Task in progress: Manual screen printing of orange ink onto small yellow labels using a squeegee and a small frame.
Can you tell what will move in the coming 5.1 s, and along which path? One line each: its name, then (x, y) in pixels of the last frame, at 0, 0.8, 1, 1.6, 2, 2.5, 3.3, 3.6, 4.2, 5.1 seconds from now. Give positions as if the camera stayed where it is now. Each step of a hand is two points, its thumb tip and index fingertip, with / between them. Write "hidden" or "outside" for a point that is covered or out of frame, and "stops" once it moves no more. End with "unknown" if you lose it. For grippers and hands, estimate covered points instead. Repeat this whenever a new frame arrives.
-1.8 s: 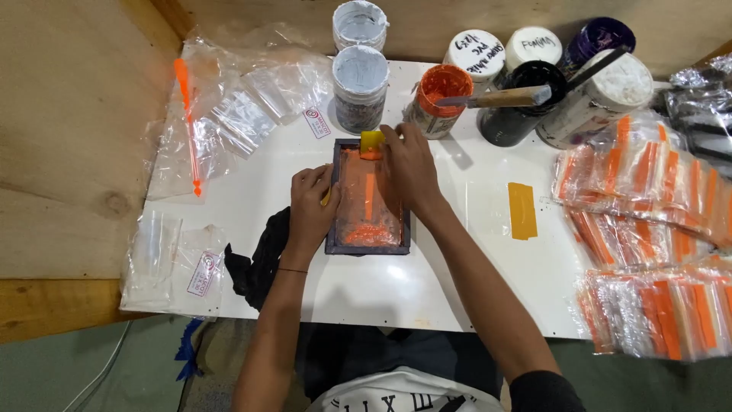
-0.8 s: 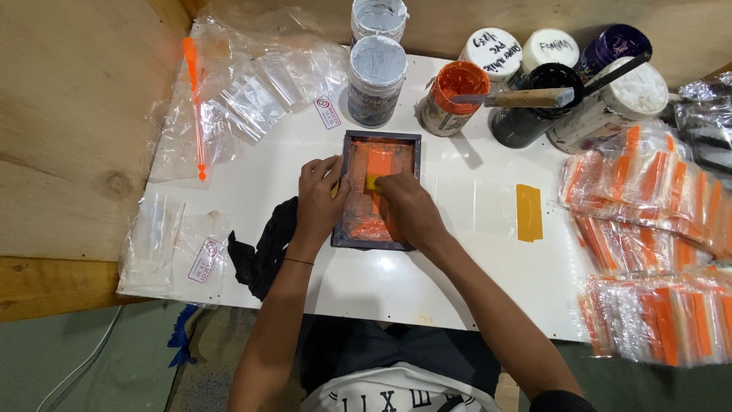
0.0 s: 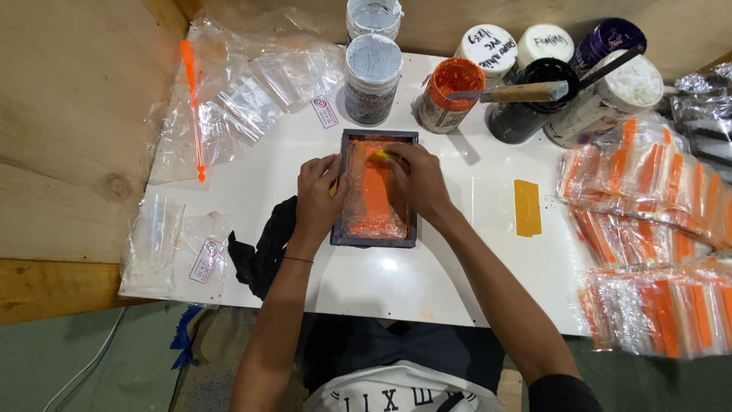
small yellow squeegee: (382, 156) (362, 201) (362, 221) (381, 154) (383, 199) (380, 180) (380, 227) (387, 154) (384, 220) (383, 214)
right hand: (388, 159)/(384, 147) (367, 216)/(361, 212) (369, 231)/(361, 229) (385, 158)/(383, 155) (388, 208)/(380, 206) (387, 187)/(380, 183) (392, 231)/(384, 231) (397, 161)/(393, 154) (392, 231)/(383, 230) (393, 217)/(387, 218)

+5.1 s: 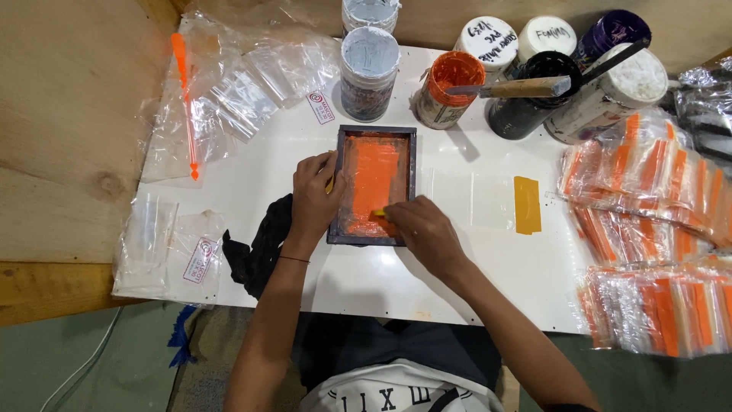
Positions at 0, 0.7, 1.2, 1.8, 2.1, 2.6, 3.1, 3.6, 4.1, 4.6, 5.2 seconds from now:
small yellow squeegee: (380, 213) (375, 220) (369, 176) (387, 140) (386, 137) (386, 142) (387, 188) (382, 229) (366, 155) (358, 131) (355, 154)
right hand: (390, 216)/(384, 218) (380, 226)/(374, 227) (377, 189)/(368, 184) (396, 149)/(393, 138) (395, 147)/(391, 135) (388, 145)/(391, 144) (393, 192)/(390, 190) (396, 234)/(387, 232) (372, 173)/(367, 154) (367, 132)/(361, 132) (364, 156)/(357, 156)

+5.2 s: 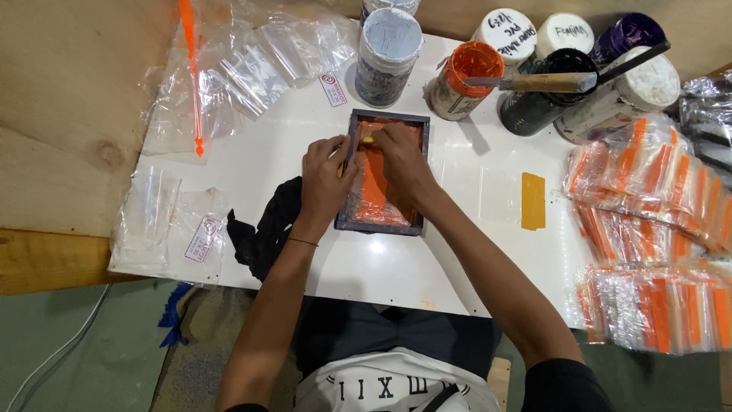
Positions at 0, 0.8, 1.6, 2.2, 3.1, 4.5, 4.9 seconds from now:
small yellow squeegee: (368, 140) (376, 204) (390, 125) (385, 137) (382, 212) (385, 143) (389, 146)
right hand: (377, 142)/(370, 142) (384, 207)/(375, 205) (399, 135)/(392, 123) (393, 146)/(388, 138) (395, 218)/(385, 212) (388, 157)/(387, 141) (393, 154)/(390, 144)

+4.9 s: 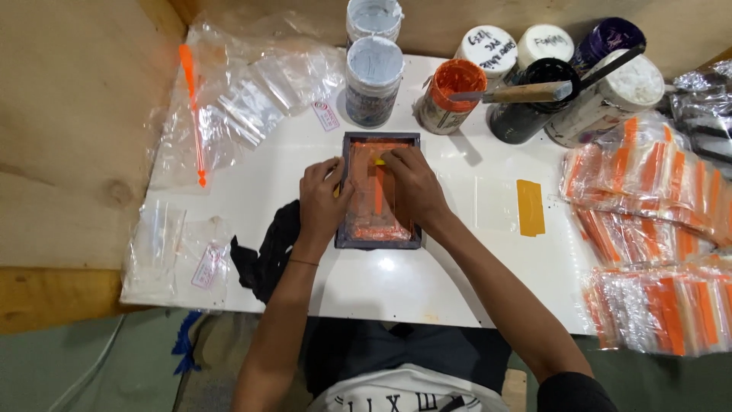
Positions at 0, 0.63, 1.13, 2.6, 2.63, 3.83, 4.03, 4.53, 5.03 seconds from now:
small yellow squeegee: (381, 162) (378, 165) (382, 150) (383, 230) (385, 226) (422, 128) stops
right hand: (385, 169)/(381, 160) (384, 167)/(380, 163) (393, 152)/(382, 150) (392, 227)/(381, 222) (392, 225)/(381, 220) (438, 165)/(433, 158) (469, 185)/(465, 175) (465, 197)/(462, 183) (466, 199)/(463, 185)

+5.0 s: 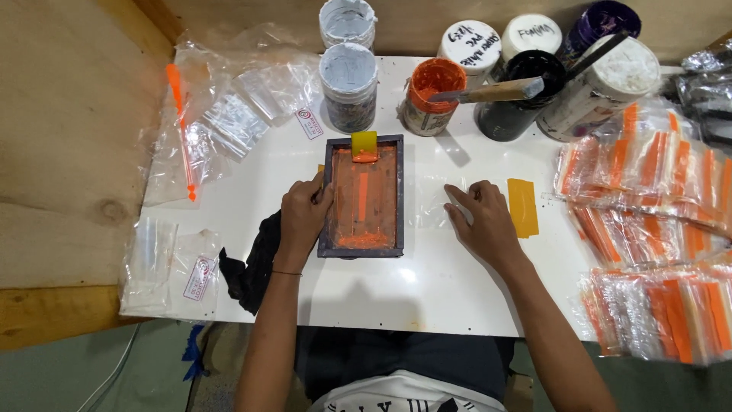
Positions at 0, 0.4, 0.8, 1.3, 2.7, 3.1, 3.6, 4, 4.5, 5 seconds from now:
small dark screen printing frame: (363, 196) (361, 194) (360, 194) (360, 193) (374, 202) (390, 204) (447, 200) (453, 196) (406, 202) (402, 201)
left hand: (330, 188)/(322, 175) (329, 185)/(321, 173) (329, 185)/(322, 174) (327, 184)/(320, 173) (339, 189)/(332, 174) (354, 196)/(343, 179) (344, 196)/(347, 185) stops
right hand: (450, 206)/(447, 191) (450, 206)/(447, 190) (450, 205)/(447, 190) (450, 205)/(448, 190) (424, 217)/(428, 189) (427, 219)/(433, 191) (485, 208)/(488, 186) (487, 202)/(491, 183) (439, 208)/(445, 190) (432, 209)/(439, 191)

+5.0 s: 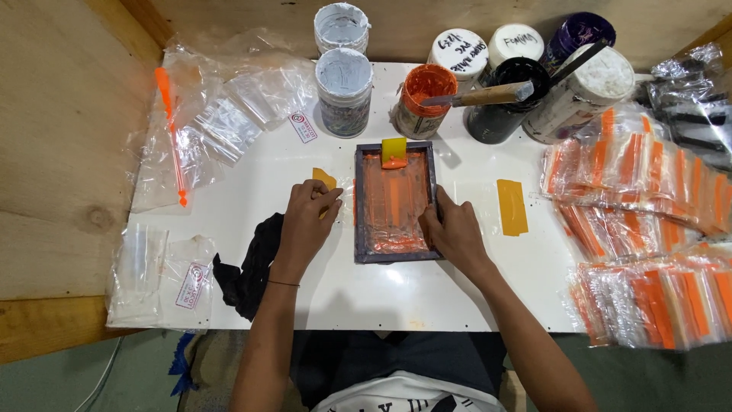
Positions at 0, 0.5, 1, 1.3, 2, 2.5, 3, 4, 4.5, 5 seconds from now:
small yellow squeegee: (393, 153) (393, 153) (393, 153) (393, 153) (393, 153) (391, 156) (395, 163) (397, 202) (397, 233) (401, 181)
left hand: (339, 203)/(340, 191) (339, 202)/(339, 192) (339, 203)/(339, 191) (339, 203)/(339, 191) (352, 207)/(354, 205) (391, 264)/(393, 255) (391, 264)/(394, 256) (390, 264)/(395, 257) (396, 268)/(394, 254) (391, 264)/(397, 261)
right hand: (427, 209)/(433, 191) (428, 209)/(433, 192) (426, 210)/(434, 193) (426, 209)/(439, 186) (424, 202)/(437, 182) (400, 155)/(393, 131) (407, 166)/(394, 156) (403, 227)/(398, 203) (408, 252)/(398, 235) (411, 183)/(404, 180)

